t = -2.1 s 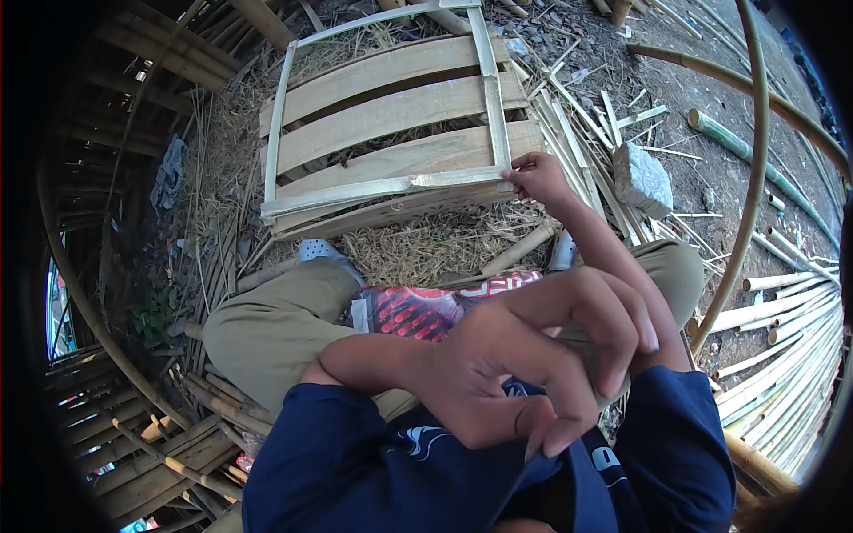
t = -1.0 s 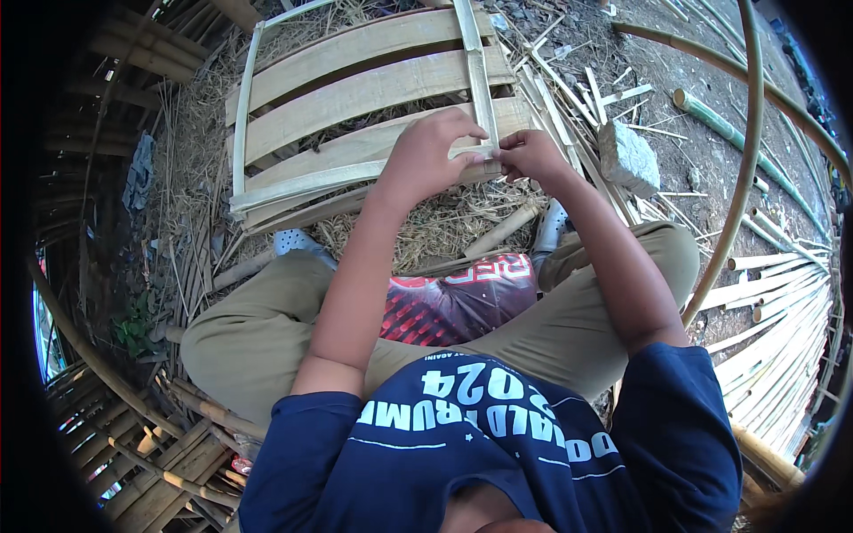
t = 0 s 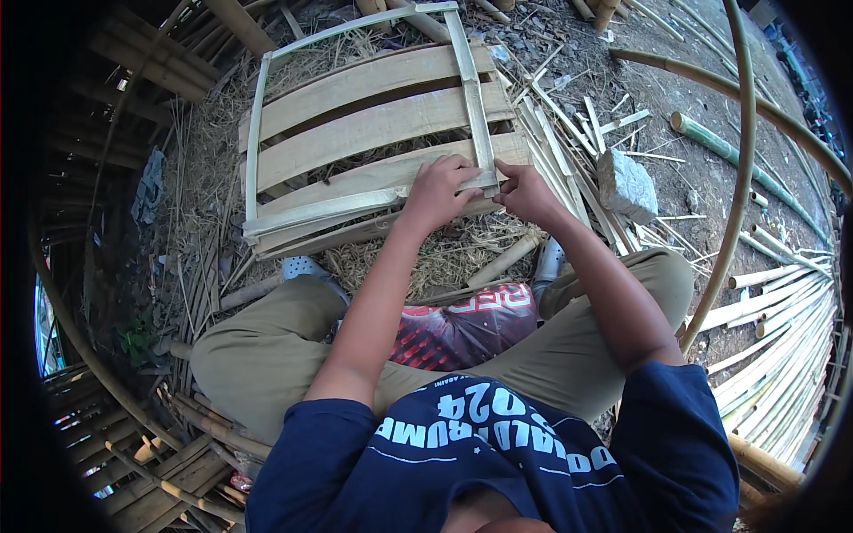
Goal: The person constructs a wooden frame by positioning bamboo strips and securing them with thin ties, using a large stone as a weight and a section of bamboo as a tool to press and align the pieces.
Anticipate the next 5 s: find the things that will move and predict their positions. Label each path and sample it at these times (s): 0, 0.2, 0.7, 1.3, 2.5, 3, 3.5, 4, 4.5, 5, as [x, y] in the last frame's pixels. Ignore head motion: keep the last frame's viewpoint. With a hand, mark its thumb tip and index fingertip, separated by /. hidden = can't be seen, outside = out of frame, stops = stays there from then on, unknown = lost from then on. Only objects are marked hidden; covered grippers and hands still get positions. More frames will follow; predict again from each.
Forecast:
rectangular frame of bamboo strips: [367, 109] [366, 108] [370, 109] [372, 110] [381, 110] [391, 107] [389, 107] [393, 106] [389, 107] [365, 109]
left hand: [477, 194]/[478, 173] [476, 195]/[477, 174] [476, 195]/[481, 176] [482, 191]/[484, 174] [453, 190]/[458, 172] [456, 189]/[461, 171] [451, 189]/[456, 171] [466, 184]/[472, 166] [468, 185]/[472, 166] [473, 188]/[473, 169]
right hand: [497, 199]/[496, 164] [495, 199]/[494, 163] [496, 198]/[495, 163] [569, 170]/[562, 155] [584, 280]/[588, 279] [580, 279]/[589, 277] [579, 274]/[588, 272] [590, 282]/[588, 282] [612, 278]/[606, 287] [657, 92]/[648, 101]

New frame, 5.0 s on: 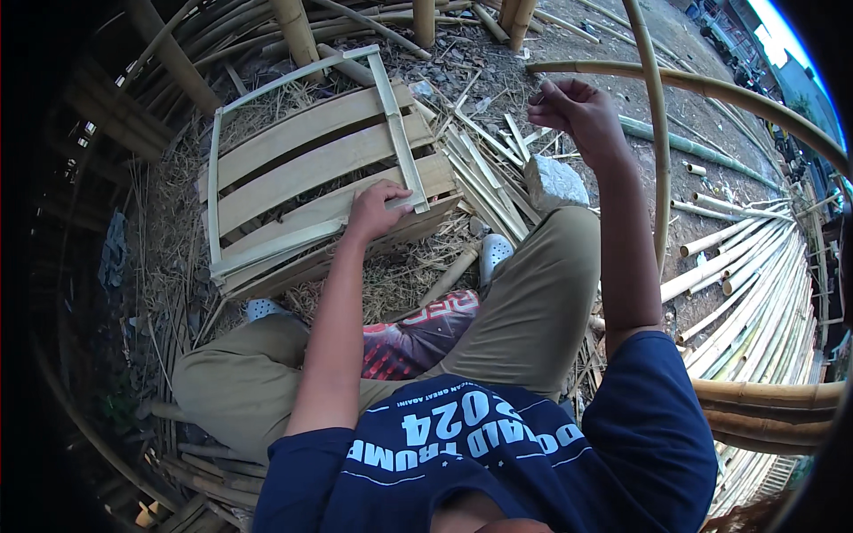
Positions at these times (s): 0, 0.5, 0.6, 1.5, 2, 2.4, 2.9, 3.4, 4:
short thick bamboo section: [450, 276] [450, 276] [450, 276] [450, 276] [450, 276] [439, 282] [443, 275] [467, 178] [487, 99]
left hand: [408, 211]/[407, 194] [414, 211]/[411, 195] [415, 211]/[412, 194] [420, 199]/[409, 196] [440, 191]/[432, 189] [419, 202]/[413, 201] [425, 199]/[416, 197] [423, 198]/[415, 197] [418, 202]/[409, 199]
right hand: [545, 86]/[541, 97] [427, 187]/[432, 191] [423, 189]/[428, 191] [416, 185]/[423, 183] [485, 244]/[482, 244] [457, 270]/[457, 267] [460, 263]/[462, 257] [553, 207]/[562, 193] [498, 136]/[493, 131]

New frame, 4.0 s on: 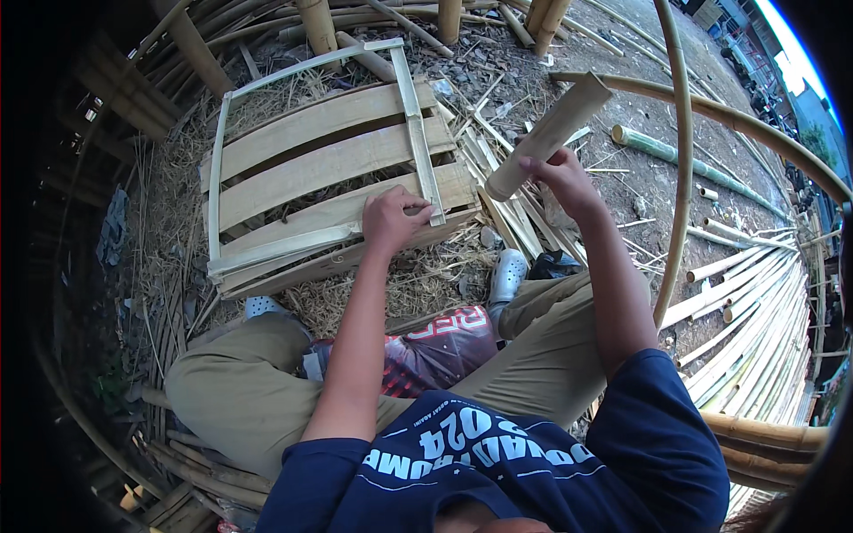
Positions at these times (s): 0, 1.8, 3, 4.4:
short thick bamboo section: [549, 136] [470, 187] [446, 188] [480, 189]
right hand: [526, 153]/[519, 145] [498, 212]/[499, 190] [431, 209]/[448, 205] [510, 223]/[506, 202]

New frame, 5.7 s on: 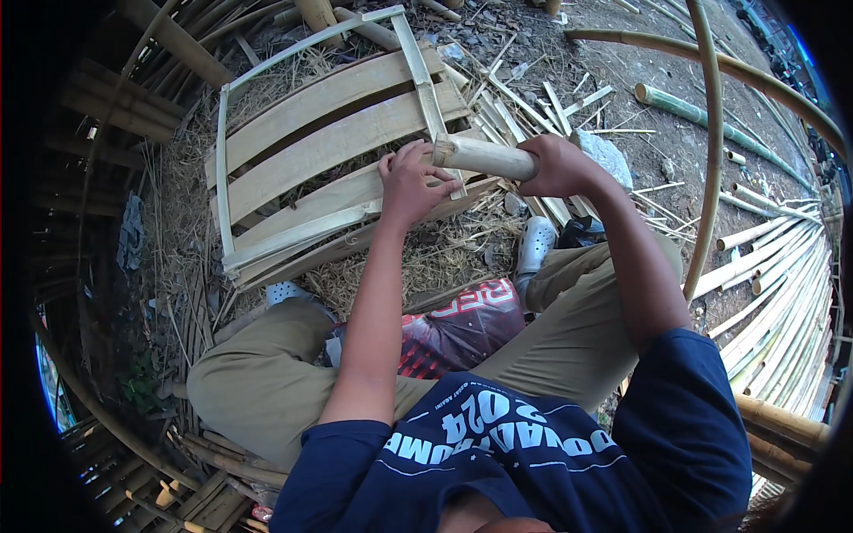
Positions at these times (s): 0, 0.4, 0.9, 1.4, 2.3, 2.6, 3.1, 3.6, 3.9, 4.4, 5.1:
short thick bamboo section: [500, 161] [505, 159] [501, 166] [500, 177] [503, 171] [501, 176] [495, 168] [504, 159] [495, 162] [464, 170] [468, 145]
left hand: [459, 186]/[444, 181] [451, 187]/[443, 178] [453, 182]/[441, 164] [454, 184]/[443, 170] [454, 187]/[446, 179] [453, 187]/[445, 180] [453, 184]/[443, 175] [455, 185]/[445, 178] [455, 187]/[447, 179] [454, 187]/[443, 167] [455, 174]/[450, 161]
right hand: [525, 190]/[520, 163] [531, 188]/[528, 166] [531, 192]/[526, 170] [526, 198]/[520, 176] [529, 197]/[520, 172] [532, 198]/[524, 172] [528, 197]/[519, 173] [530, 198]/[520, 174] [523, 197]/[519, 173] [468, 208]/[483, 177] [462, 180]/[483, 158]

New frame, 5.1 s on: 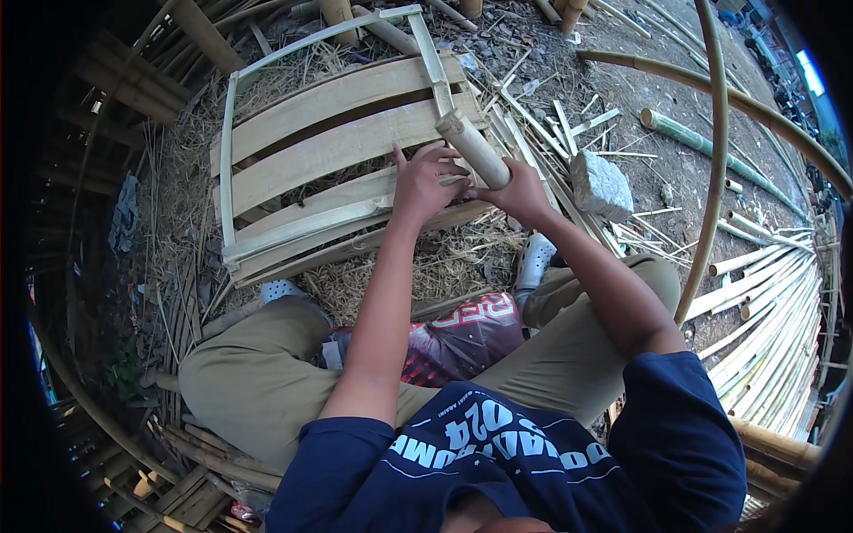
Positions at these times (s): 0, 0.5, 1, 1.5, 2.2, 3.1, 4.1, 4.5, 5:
short thick bamboo section: [482, 159] [518, 137] [487, 156] [486, 157] [484, 157] [487, 156] [485, 155] [523, 165] [517, 132]
left hand: [466, 186]/[462, 173] [465, 190]/[463, 175] [458, 202]/[459, 176] [461, 202]/[460, 179] [458, 197]/[454, 182] [460, 194]/[459, 179] [459, 196]/[450, 181] [457, 197]/[447, 184] [451, 202]/[439, 188]
right hand: [473, 193]/[495, 173] [492, 166]/[512, 156] [479, 195]/[498, 171] [478, 198]/[494, 172] [476, 195]/[494, 174] [479, 193]/[498, 172] [488, 192]/[501, 172] [542, 199]/[543, 173] [530, 183]/[528, 164]

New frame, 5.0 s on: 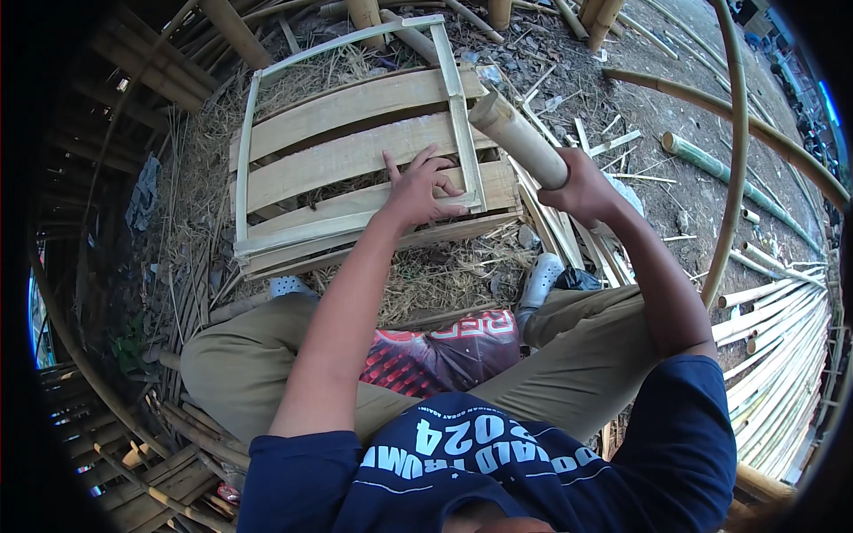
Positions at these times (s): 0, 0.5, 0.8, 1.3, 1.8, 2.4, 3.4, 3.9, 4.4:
short thick bamboo section: [533, 152] [521, 167] [535, 155] [539, 164] [523, 205] [509, 188] [510, 203] [519, 203] [527, 162]
right hand: [541, 205]/[543, 185] [543, 213]/[540, 194] [538, 209]/[542, 191] [537, 216]/[545, 198] [536, 232]/[539, 224] [535, 216]/[540, 201] [528, 227]/[538, 207] [538, 229]/[547, 213] [545, 189]/[547, 174]

